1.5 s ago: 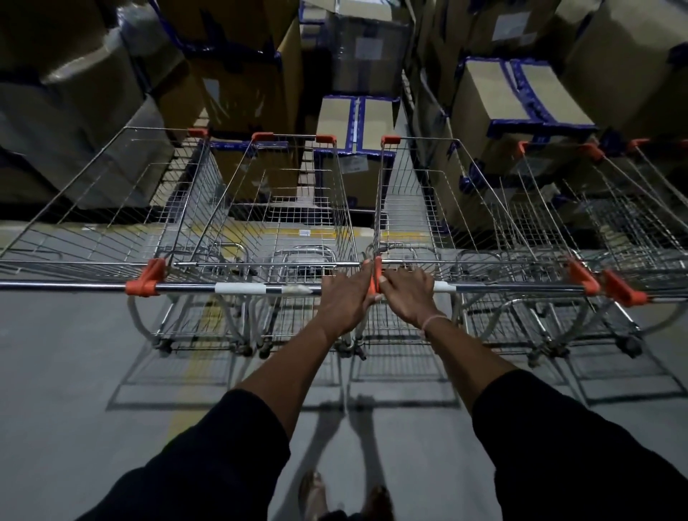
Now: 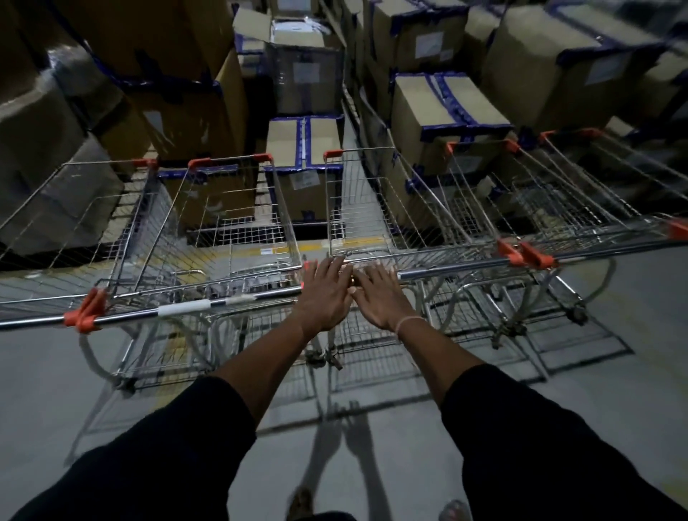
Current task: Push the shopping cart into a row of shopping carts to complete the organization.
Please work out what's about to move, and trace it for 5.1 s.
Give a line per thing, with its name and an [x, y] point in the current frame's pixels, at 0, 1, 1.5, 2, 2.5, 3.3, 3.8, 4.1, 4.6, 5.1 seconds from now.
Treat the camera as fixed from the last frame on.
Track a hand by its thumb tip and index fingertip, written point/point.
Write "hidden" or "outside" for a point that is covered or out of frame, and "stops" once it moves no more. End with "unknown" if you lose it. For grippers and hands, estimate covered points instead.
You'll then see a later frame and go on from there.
wire shopping cart with orange corners: [387, 231] [373, 232] [368, 231] stops
wire shopping cart with orange corners: [548, 215] [558, 210] [552, 200] [547, 197] [536, 196] [531, 200] [534, 201] stops
left hand: [352, 291]/[348, 265] [534, 272]/[518, 250] [541, 253]/[521, 230] [534, 254]/[507, 227] [530, 257]/[507, 228] [623, 235]/[599, 217] [680, 223]/[659, 212] [687, 225]/[656, 219] outside/[661, 222] outside/[655, 222]
right hand: [353, 287]/[355, 268] [550, 253]/[541, 256] [529, 234]/[535, 261] [526, 234]/[529, 261] [521, 235]/[524, 264] [631, 205]/[633, 207] outside/[684, 231] [681, 208]/[657, 225] [682, 210]/[660, 226] [682, 215]/[664, 223]

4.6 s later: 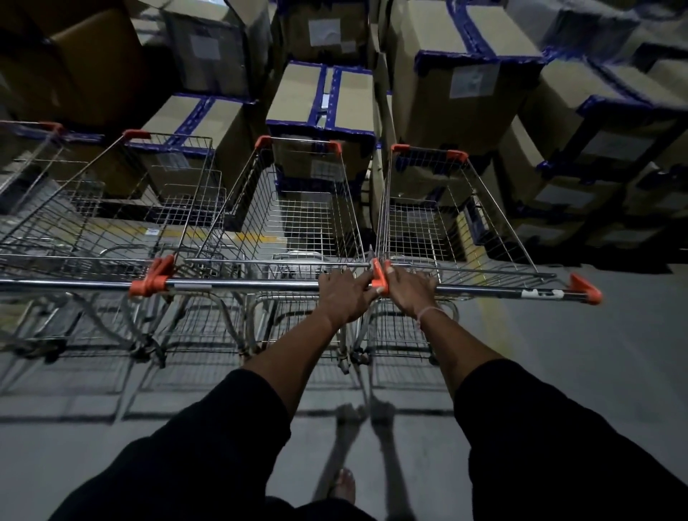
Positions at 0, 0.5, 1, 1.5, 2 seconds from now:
left hand: [383, 288]/[372, 273] [363, 300]/[354, 272] [243, 301]/[242, 267] [118, 324]/[151, 283] [75, 307]/[80, 274]
right hand: [392, 262]/[388, 277] [391, 268]/[393, 275] [323, 296]/[352, 271] [208, 315]/[243, 279] [109, 302]/[135, 262]

